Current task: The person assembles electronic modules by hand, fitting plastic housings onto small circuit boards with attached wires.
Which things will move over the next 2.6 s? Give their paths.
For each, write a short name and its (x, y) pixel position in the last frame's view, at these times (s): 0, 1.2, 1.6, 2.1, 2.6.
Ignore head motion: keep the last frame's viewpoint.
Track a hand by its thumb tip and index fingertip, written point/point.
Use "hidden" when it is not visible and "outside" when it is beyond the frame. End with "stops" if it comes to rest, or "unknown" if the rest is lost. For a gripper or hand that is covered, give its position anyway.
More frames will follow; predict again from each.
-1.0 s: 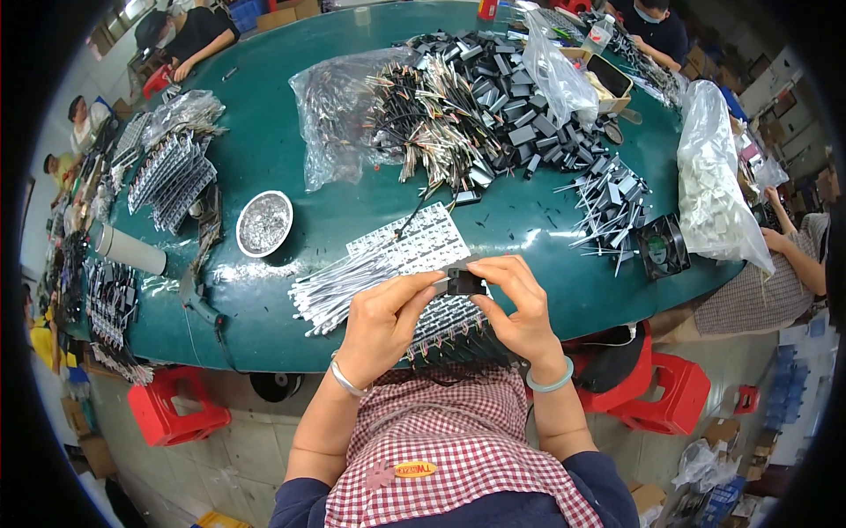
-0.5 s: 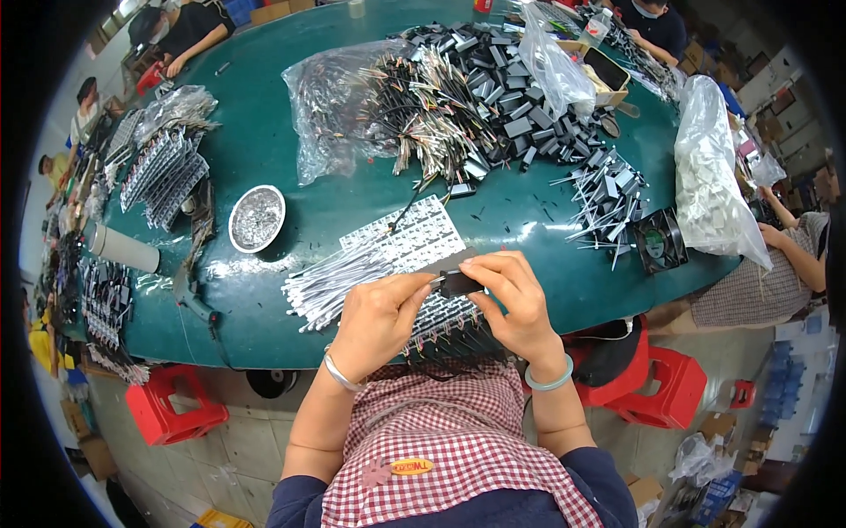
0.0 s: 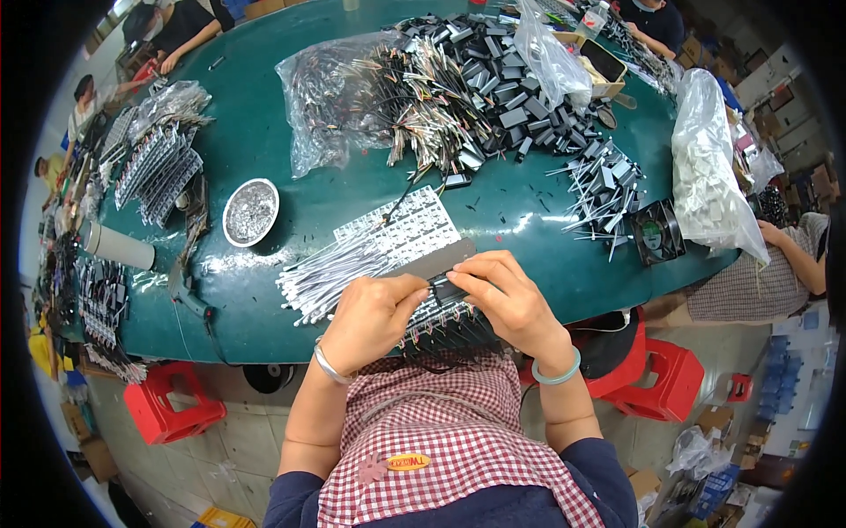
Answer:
black plastic housing: (448, 286) (610, 185) hidden hidden hidden
thin white wire: (432, 286) (609, 162) hidden hidden hidden
black plastic housing: hidden hidden hidden (572, 137) (531, 184)
thin white wire: hidden hidden hidden (309, 276) (372, 253)
left hand: (422, 297)/(423, 283) (342, 283)/(342, 268) (330, 294)/(325, 291) (311, 285)/(304, 283) (369, 257)/(376, 247)
right hand: (474, 300)/(457, 274) (605, 198)/(606, 192) (571, 196)/(578, 192) (569, 152)/(571, 135) (524, 198)/(528, 168)

